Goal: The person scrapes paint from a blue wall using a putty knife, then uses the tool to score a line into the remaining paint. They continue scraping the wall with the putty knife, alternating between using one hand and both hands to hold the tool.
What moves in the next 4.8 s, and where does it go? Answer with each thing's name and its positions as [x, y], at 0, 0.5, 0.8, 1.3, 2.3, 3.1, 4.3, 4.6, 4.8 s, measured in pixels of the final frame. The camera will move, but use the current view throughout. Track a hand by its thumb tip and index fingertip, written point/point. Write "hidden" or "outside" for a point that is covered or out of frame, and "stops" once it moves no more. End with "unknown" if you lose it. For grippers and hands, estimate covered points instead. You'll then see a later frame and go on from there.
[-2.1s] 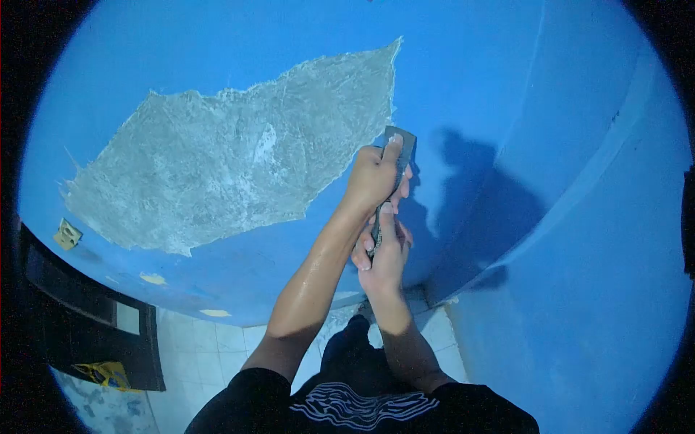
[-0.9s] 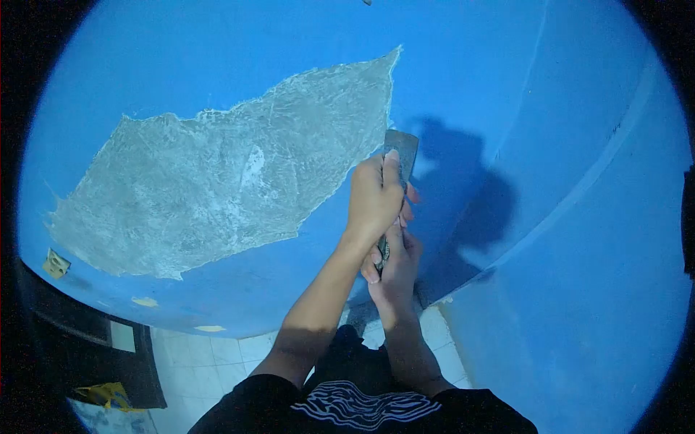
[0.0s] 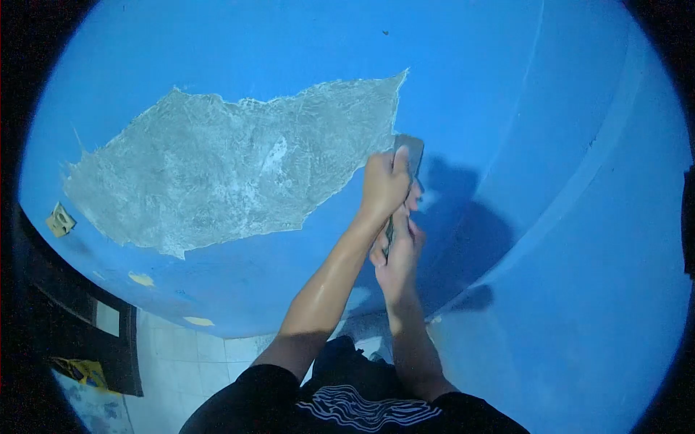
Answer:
metal putty knife with dark handle: [401, 195] [405, 198] [404, 193] [404, 191] [404, 187] [411, 188] [413, 177] [415, 181] [416, 174]
left hand: [406, 149]/[413, 178] [408, 154]/[416, 185] [408, 150]/[414, 183] [406, 149]/[415, 183] [413, 137]/[423, 166] [420, 130]/[430, 156] [424, 120]/[433, 148] [424, 119]/[433, 146] [426, 115]/[434, 143]
right hand: [402, 208]/[387, 219] [406, 211]/[392, 228] [404, 210]/[391, 227] [406, 208]/[395, 230] [407, 201]/[393, 223] [415, 199]/[404, 224] [420, 193]/[408, 218] stops

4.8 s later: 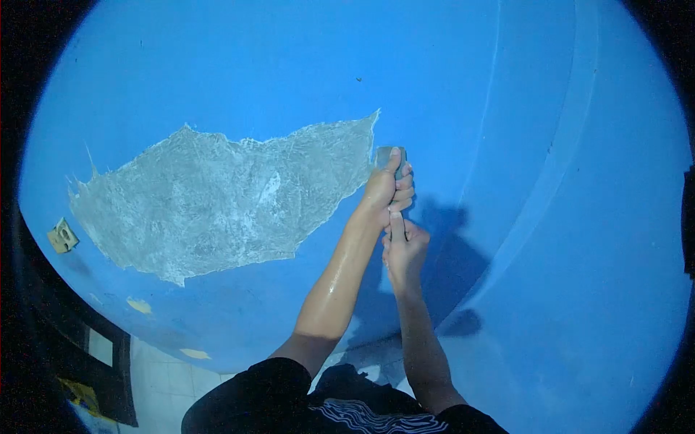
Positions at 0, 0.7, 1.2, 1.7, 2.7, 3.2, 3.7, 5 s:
metal putty knife with dark handle: [392, 200] [391, 197] [392, 194] [391, 195] [389, 193] [396, 188] stops
left hand: [398, 148]/[405, 171] [400, 147]/[406, 171] [400, 145]/[405, 168] [400, 143]/[405, 167] [386, 160]/[399, 181] [392, 151]/[408, 174] [389, 147]/[412, 173] [396, 141]/[411, 169]
right hand: [396, 213]/[388, 235] [393, 209]/[384, 230] [394, 206]/[384, 230] [396, 204]/[385, 227] [392, 210]/[383, 234] [395, 205]/[387, 230] [399, 202]/[393, 226] [398, 198]/[390, 227]

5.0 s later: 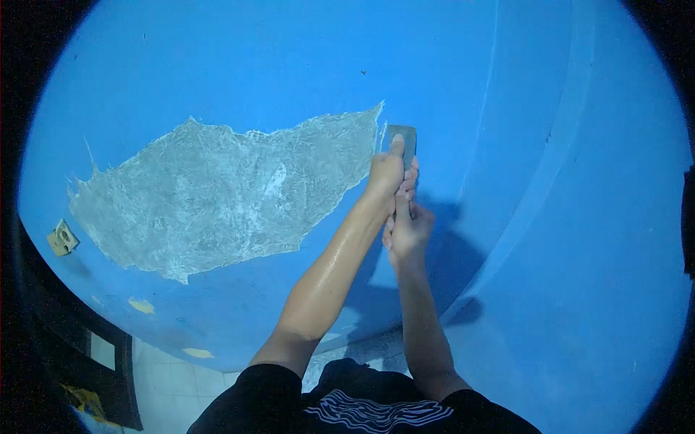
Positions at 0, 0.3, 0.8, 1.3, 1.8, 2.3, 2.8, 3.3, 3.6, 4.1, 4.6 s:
metal putty knife with dark handle: [403, 178] [387, 202] [373, 210] [374, 206] [376, 210] [375, 205] [370, 206] [372, 195] [377, 183] [374, 178] [366, 180]
left hand: [400, 132]/[415, 159] [384, 157]/[399, 184] [368, 169]/[383, 197] [372, 163]/[384, 191] [376, 159]/[385, 183] [375, 152]/[385, 179] [372, 151]/[380, 177] [373, 142]/[383, 170] [377, 130]/[385, 161] [378, 132]/[378, 158] [368, 139]/[368, 151]
right hand: [404, 188]/[396, 216] [389, 214]/[382, 238] [380, 221]/[371, 244] [383, 217]/[376, 241] [385, 214]/[376, 236] [385, 205]/[375, 228] [381, 203]/[370, 226] [384, 192]/[369, 215] [387, 188]/[374, 211] [380, 185]/[367, 206] [370, 191]/[357, 203]

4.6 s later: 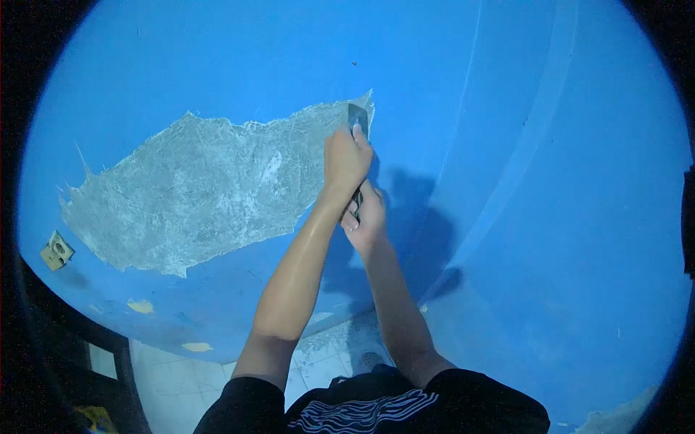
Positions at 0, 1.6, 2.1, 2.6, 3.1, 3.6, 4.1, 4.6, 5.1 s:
metal putty knife with dark handle: [358, 163] hidden hidden [365, 185] [361, 163] [369, 156] [373, 159] [372, 164] [367, 161]

